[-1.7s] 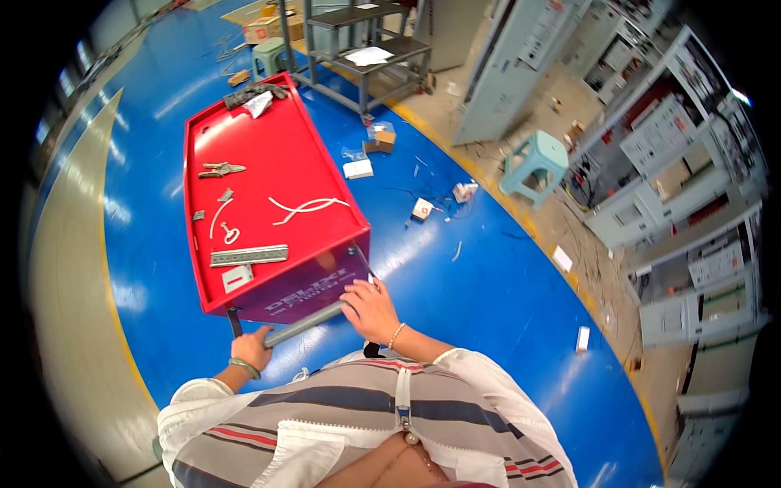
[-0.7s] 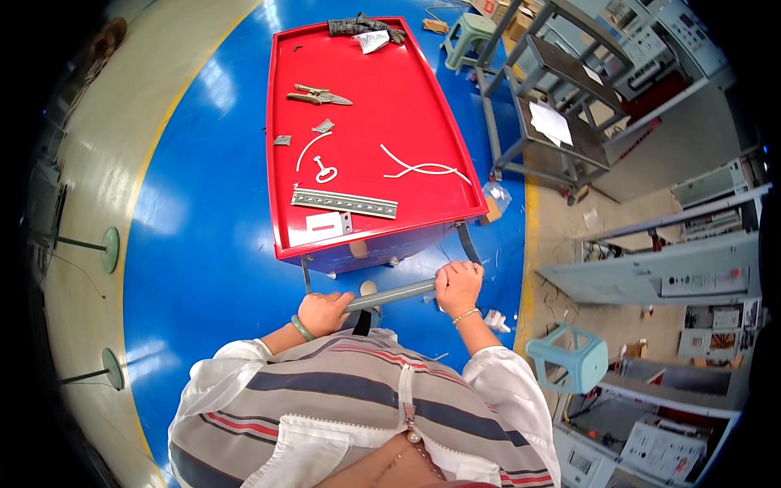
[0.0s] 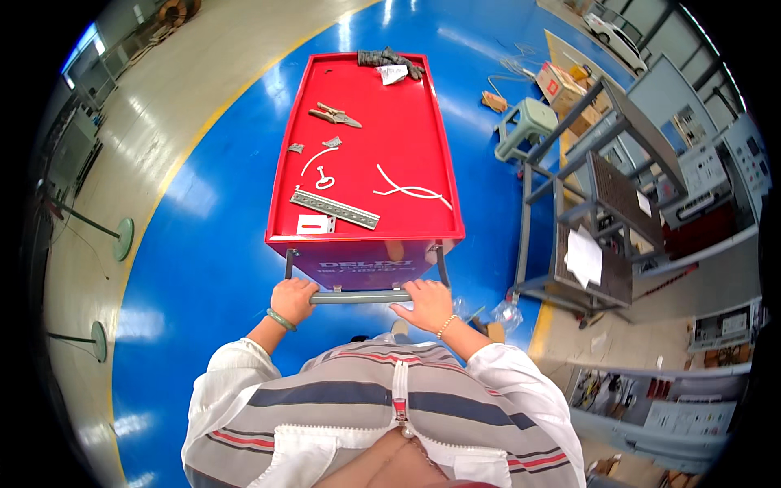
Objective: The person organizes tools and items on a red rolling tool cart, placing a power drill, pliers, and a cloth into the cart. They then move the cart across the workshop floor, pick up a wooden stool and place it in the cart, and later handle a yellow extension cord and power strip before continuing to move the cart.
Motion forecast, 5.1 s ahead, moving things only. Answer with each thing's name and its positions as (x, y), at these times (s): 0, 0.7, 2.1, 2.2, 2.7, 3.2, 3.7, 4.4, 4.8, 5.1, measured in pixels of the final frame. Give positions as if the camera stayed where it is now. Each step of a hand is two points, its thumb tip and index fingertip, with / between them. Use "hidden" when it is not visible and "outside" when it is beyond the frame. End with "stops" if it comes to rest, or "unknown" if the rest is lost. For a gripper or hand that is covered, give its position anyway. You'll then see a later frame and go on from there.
red rolling tool cart: (366, 165) (349, 68) (367, 10) (370, 6) outside outside outside outside outside outside
left hand: (314, 297)/(315, 292) (290, 148)/(294, 145) (325, 42)/(327, 41) (328, 37)/(330, 36) (342, 17)/(343, 16) (358, 4)/(359, 3) outside outside outside outside
right hand: (395, 305)/(409, 292) (353, 155)/(368, 149) (367, 45)/(370, 43) (368, 40)/(371, 38) (377, 20)/(379, 19) (387, 6)/(390, 5) outside outside outside outside

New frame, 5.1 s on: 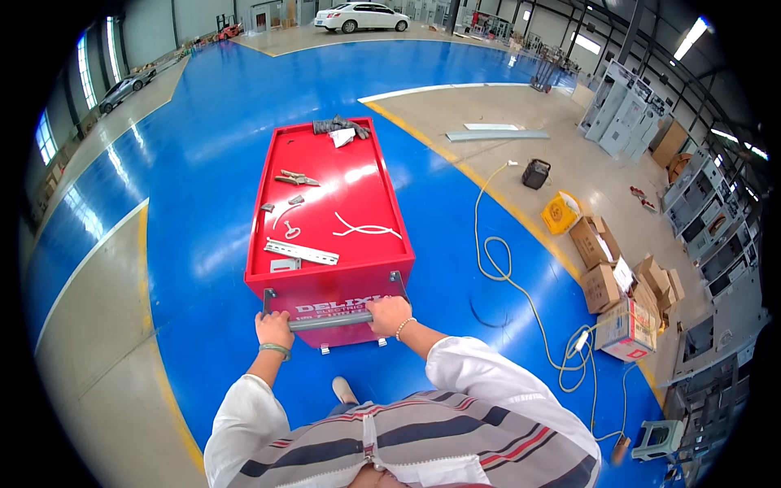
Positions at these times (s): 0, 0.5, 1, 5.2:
red rolling tool cart: (327, 222) (321, 156) (314, 125) (321, 92)
left hand: (287, 327)/(288, 320) (278, 241)/(279, 238) (270, 182)/(271, 180) (325, 121)/(316, 113)
right hand: (374, 319)/(375, 312) (344, 236)/(347, 231) (322, 177)/(325, 174) (398, 43)/(398, 38)

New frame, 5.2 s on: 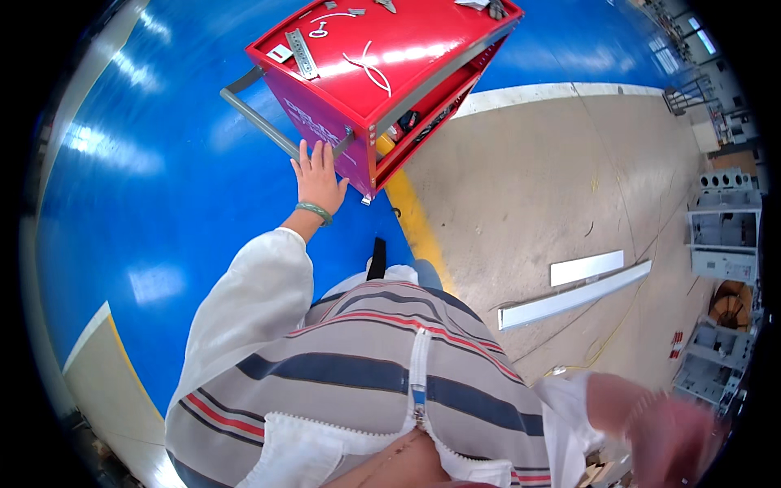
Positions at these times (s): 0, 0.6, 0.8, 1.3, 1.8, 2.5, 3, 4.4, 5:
red rolling tool cart: (378, 71) (374, 55) (377, 49) (359, 47) (361, 32) (352, 35) (352, 34) (358, 44) (371, 45)
left hand: (343, 179)/(327, 145) (338, 189)/(323, 151) (339, 186)/(327, 147) (265, 87)/(265, 81) (279, 94)/(278, 94) (266, 97)/(269, 96) (270, 113)/(274, 100) (288, 128)/(287, 108) unknown

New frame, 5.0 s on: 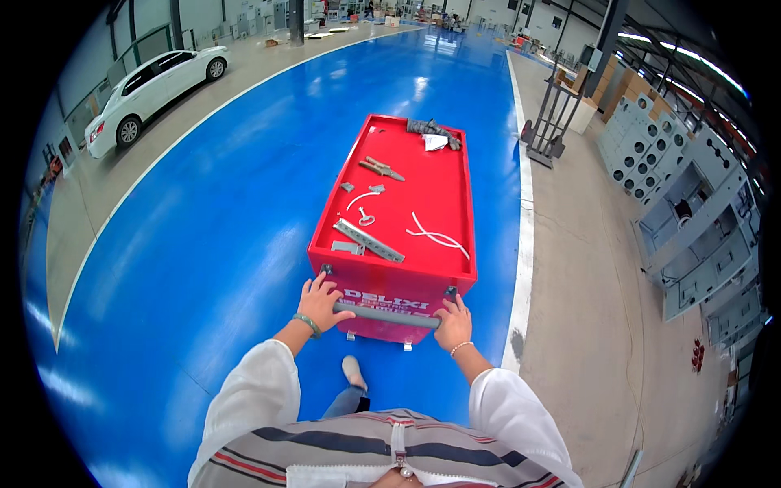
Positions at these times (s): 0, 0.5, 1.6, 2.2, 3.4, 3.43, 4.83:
red rolling tool cart: (400, 220) (403, 213) (405, 207) (412, 205) (409, 204) (410, 203) (415, 180)
right hand: (441, 325)/(436, 316) (441, 313)/(438, 306) (438, 295)/(435, 291) (446, 291)/(444, 285) (451, 288)/(448, 283) (452, 288)/(448, 282) (459, 253)/(456, 250)

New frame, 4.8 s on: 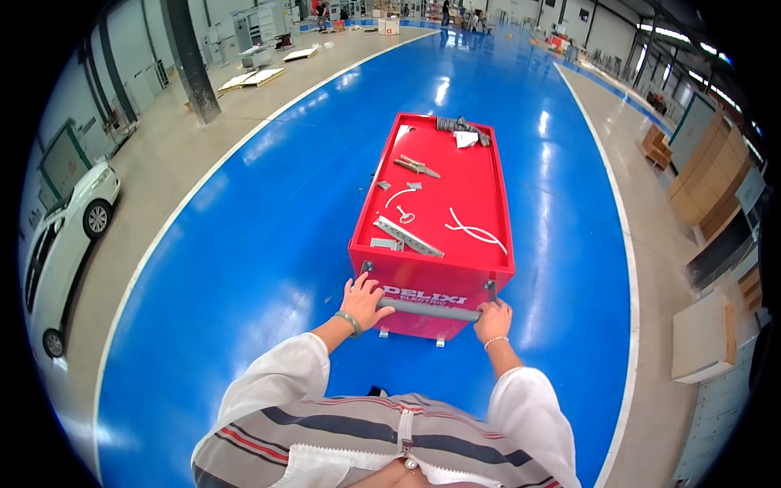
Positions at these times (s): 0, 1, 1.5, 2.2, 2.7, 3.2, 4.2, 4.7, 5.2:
red rolling tool cart: (436, 215) (447, 173) (441, 153) (453, 131) (452, 119) (458, 107) (449, 86) stops
left hand: (390, 310)/(379, 294) (404, 248)/(393, 230) (402, 217)/(390, 209) (425, 184)/(413, 180) (431, 162)/(422, 159) (448, 150)/(443, 141) (348, 214)/(347, 219) (392, 127)/(389, 130) (356, 201)/(356, 205)
right hand: (482, 316)/(479, 311) (483, 264)/(480, 256) (474, 231)/(473, 225) (488, 199)/(486, 195) (489, 177)/(487, 174) (492, 164)/(495, 147) (458, 119)/(464, 117) (462, 115)/(469, 113) (455, 109)/(460, 110)

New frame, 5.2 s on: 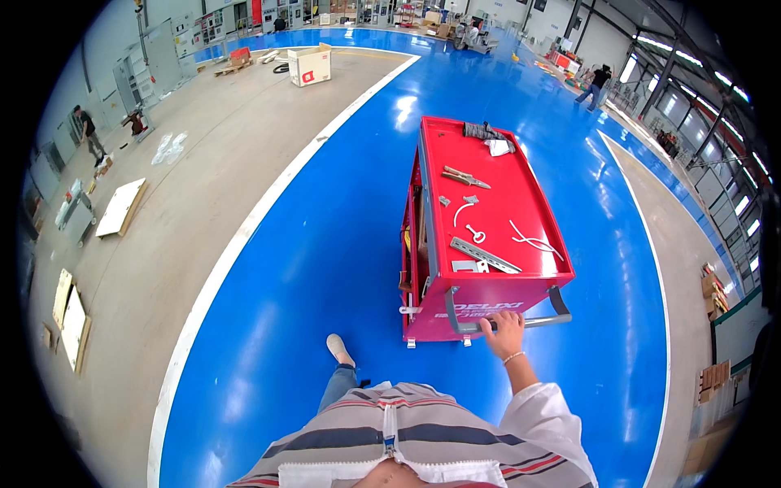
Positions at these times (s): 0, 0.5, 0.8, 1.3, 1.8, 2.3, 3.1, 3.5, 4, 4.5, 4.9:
red rolling tool cart: (478, 226) (471, 213) (462, 200) (462, 189) (460, 174) (453, 151) (440, 128) (440, 123) (441, 113) (424, 83) (419, 73)
left hand: (290, 435)/(290, 437) (296, 271)/(297, 272) (278, 299)/(276, 300) (281, 306)/(279, 307) (369, 178)/(369, 178) (425, 154)/(420, 168) (416, 128)/(416, 144) (414, 125)/(414, 143) (389, 126)/(384, 142) (325, 269)/(320, 277) (337, 191)/(336, 197)
right hand: (483, 325)/(491, 321) (470, 307)/(474, 293) (463, 301)/(465, 287) (491, 292)/(519, 286) (498, 272)/(524, 274) (521, 241)/(512, 247) (513, 197)/(506, 202) (510, 189)/(503, 195) (466, 172)/(458, 179) (418, 125)/(411, 131) (428, 104)/(422, 111)

